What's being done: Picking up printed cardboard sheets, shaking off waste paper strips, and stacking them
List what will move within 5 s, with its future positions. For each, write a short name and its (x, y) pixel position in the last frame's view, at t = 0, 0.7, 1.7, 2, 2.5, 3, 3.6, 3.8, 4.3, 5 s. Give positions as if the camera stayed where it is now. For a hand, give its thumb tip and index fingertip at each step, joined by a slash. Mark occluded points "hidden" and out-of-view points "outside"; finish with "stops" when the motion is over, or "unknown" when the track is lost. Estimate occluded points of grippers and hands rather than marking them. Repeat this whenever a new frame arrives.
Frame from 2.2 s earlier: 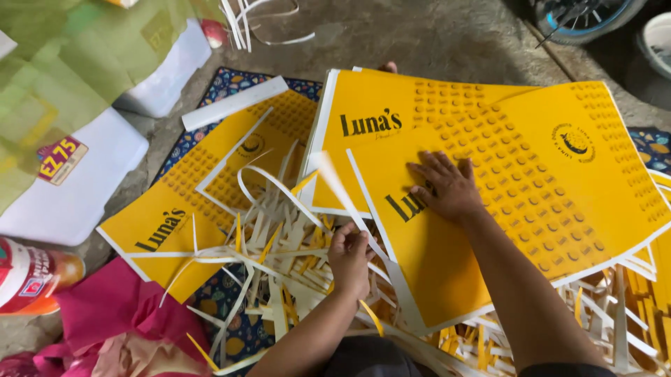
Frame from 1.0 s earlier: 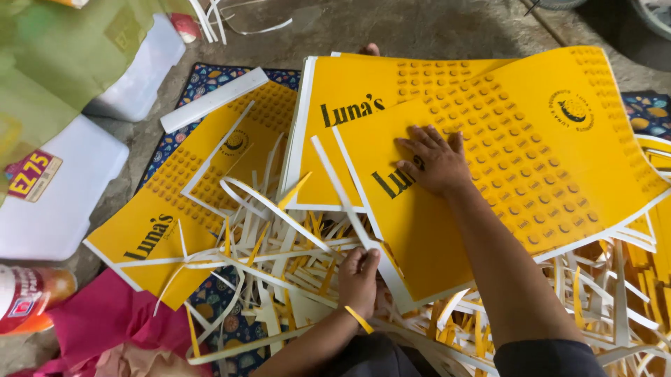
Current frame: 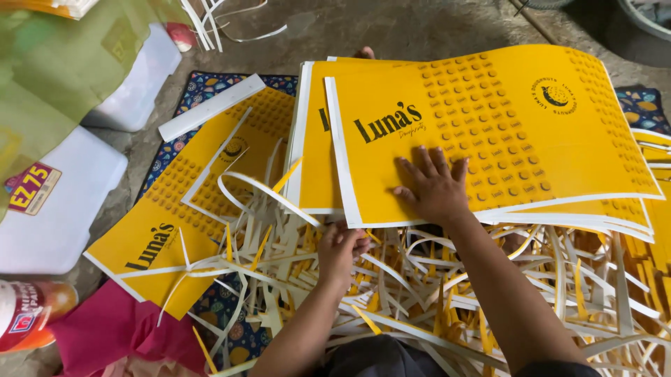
yellow printed cardboard sheet: (493, 138) (491, 139) (491, 147) (486, 150) (484, 145) (491, 149) (505, 167) (503, 166) (455, 161) (437, 170)
white waste paper strip: (348, 199) (347, 195) (328, 197) (328, 208) (397, 242) (415, 230) (428, 242) (423, 249) (405, 244) (416, 249)
left hand: (359, 228)/(354, 227) (356, 224)/(349, 217) (339, 225)/(312, 211) (396, 183)/(396, 163) (398, 183)/(396, 159) (399, 184)/(396, 160) (394, 191)/(394, 166) (394, 188)/(393, 165) (346, 186)/(350, 163) (457, 189)/(457, 163)
right hand: (393, 187)/(400, 159) (390, 186)/(400, 159) (423, 238)/(413, 241) (419, 227)/(408, 235) (422, 235)/(415, 243) (477, 224)/(467, 231) (482, 245)/(473, 253) (481, 248)/(473, 263) (507, 250)/(491, 256) (465, 249)/(454, 258)

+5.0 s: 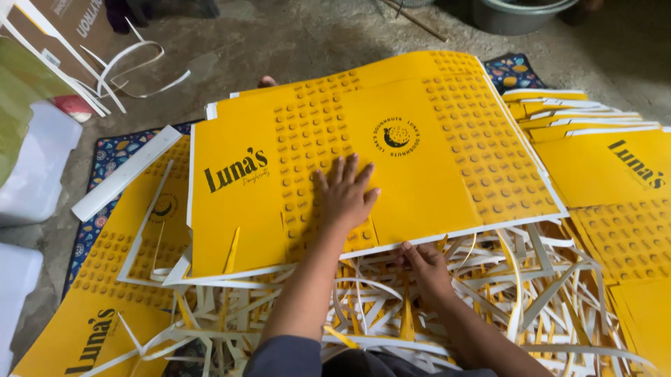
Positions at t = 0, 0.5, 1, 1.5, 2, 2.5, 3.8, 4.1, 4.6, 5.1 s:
yellow printed cardboard sheet: (356, 173) (359, 168) (359, 167) (316, 171) (305, 174) (308, 175) (286, 153) (288, 152) (310, 145) (310, 144)
white waste paper strip: (362, 252) (361, 250) (363, 267) (343, 248) (361, 251) (369, 268) (276, 230) (267, 225) (275, 229) (271, 241)
left hand: (376, 186)/(371, 162) (379, 185)/(372, 161) (376, 184)/(370, 160) (321, 194)/(319, 168) (394, 179)/(379, 151) (397, 180)/(383, 152) (392, 180)/(373, 150) (388, 189)/(375, 157) (392, 174)/(371, 147) (392, 177)/(370, 147)
right hand: (404, 238)/(398, 249) (397, 244)/(391, 249) (380, 258)/(379, 258) (423, 251)/(424, 262) (411, 249)/(400, 256) (409, 256)/(403, 269) (416, 267)/(419, 282) (416, 269)/(408, 274) (392, 248)/(387, 259) (396, 255)/(390, 259)

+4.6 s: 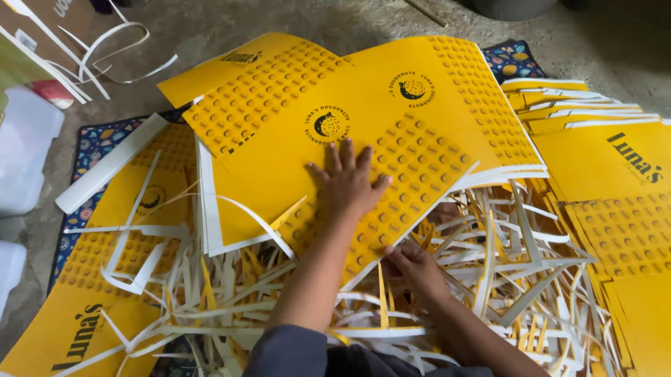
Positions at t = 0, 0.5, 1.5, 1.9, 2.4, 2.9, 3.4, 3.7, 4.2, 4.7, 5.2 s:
yellow printed cardboard sheet: (304, 141) (305, 141) (317, 139) (316, 138) (319, 132) (318, 129) (290, 130) (300, 140) (295, 138) (318, 141) (437, 156)
white waste paper strip: (267, 228) (263, 240) (254, 255) (252, 255) (255, 258) (256, 264) (251, 262) (253, 258) (249, 288) (261, 292) (415, 276)
left hand: (390, 173)/(368, 144) (390, 176)/(367, 144) (378, 189)/(369, 157) (378, 189)/(370, 157) (379, 191)/(370, 157) (379, 192)/(372, 158) (375, 171)/(356, 145) (386, 178)/(374, 150) (394, 287)/(391, 283) (384, 281)/(384, 273) (376, 277)/(377, 272)
right hand: (389, 249)/(383, 260) (392, 256)/(386, 260) (396, 244)/(389, 254) (389, 245)/(388, 255) (459, 216)/(445, 226) (456, 219)/(454, 228) (492, 234)/(497, 229) (441, 251)/(446, 238) (401, 254)/(403, 256) (461, 246)/(458, 242) (660, 287)/outside

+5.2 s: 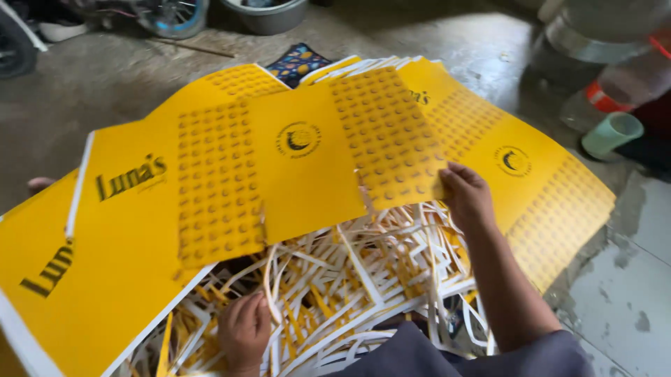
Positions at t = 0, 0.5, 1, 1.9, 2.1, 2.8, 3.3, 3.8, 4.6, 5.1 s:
yellow printed cardboard sheet: (264, 168) (477, 142) (307, 189) stops
yellow printed cardboard sheet: (89, 278) (89, 278) (89, 278) (89, 278) (89, 278) (89, 278) (89, 278) (141, 210) (161, 201) (164, 197)
white waste paper strip: (269, 283) (268, 265) (267, 276) (184, 303) (184, 303) (184, 303) (96, 304) outside outside outside
white waste paper strip: hidden outside outside outside outside outside outside outside (31, 350) (30, 350)
left hand: (262, 301)/(262, 296) (256, 296)/(254, 293) (250, 292)/(248, 288) (176, 326)/(160, 318) (178, 330)/(143, 315) (171, 322)/(169, 318) (37, 345)/(3, 356) outside outside outside
right hand: (444, 173)/(448, 166) (549, 253)/(551, 251) (544, 276)/(572, 268) (488, 200)/(494, 185) (392, 194)/(396, 172) (196, 305)/(163, 284) (158, 228)/(142, 224) (205, 266)/(193, 268) (221, 301)/(188, 277) (202, 253)/(198, 250)

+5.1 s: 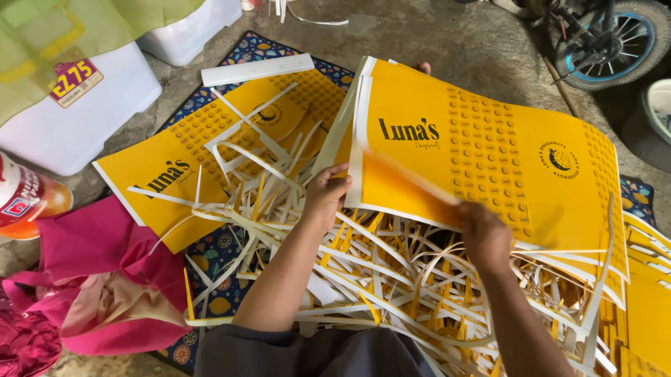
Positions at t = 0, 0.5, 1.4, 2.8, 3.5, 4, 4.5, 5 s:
yellow printed cardboard sheet: (514, 168) (504, 174) (489, 186) (499, 190) (497, 190) (503, 199) stops
white waste paper strip: (359, 136) (363, 169) (371, 230) (388, 248) (388, 245) (388, 243) (390, 250) (380, 232)
left hand: (352, 178)/(345, 165) (345, 168)/(340, 155) (373, 219)/(370, 204) (344, 171)/(338, 164) (339, 169)/(336, 172) (367, 194)/(353, 189) (381, 222)/(373, 223) (382, 225)/(376, 229)

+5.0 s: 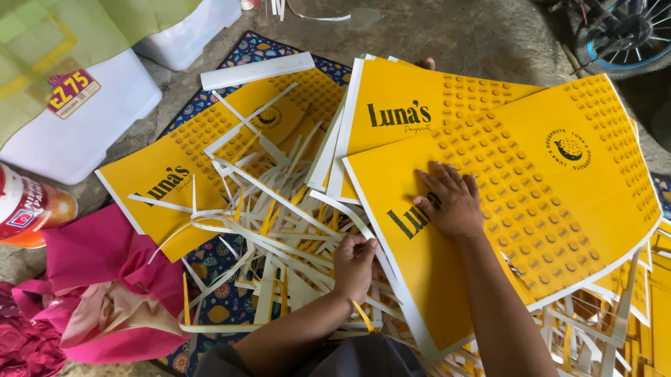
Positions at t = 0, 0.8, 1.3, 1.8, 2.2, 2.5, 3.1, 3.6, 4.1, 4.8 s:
yellow printed cardboard sheet: (514, 207) (531, 211) (541, 194) (541, 194) (529, 175) (535, 168) (539, 169) (536, 171) (534, 171) (523, 177)
white waste paper strip: (375, 246) (380, 243) (372, 207) (372, 209) (372, 205) (372, 193) (356, 208) (373, 209) (371, 210) (358, 193)
left hand: (376, 240)/(371, 244) (389, 257)/(383, 249) (376, 224)/(370, 217) (373, 226)/(370, 219) (389, 222)/(382, 225) (379, 211)/(374, 224) (367, 210)/(365, 217) (383, 253)/(378, 251) (381, 252)/(372, 242) (445, 198)/(440, 168)
right hand: (413, 197)/(420, 172) (459, 179)/(463, 167) (442, 206)/(452, 185) (439, 206)/(449, 183) (440, 194)/(445, 174) (406, 192)/(414, 170) (403, 189)/(414, 168) (403, 189)/(414, 168) (407, 189)/(415, 168) (417, 250)/(405, 263)

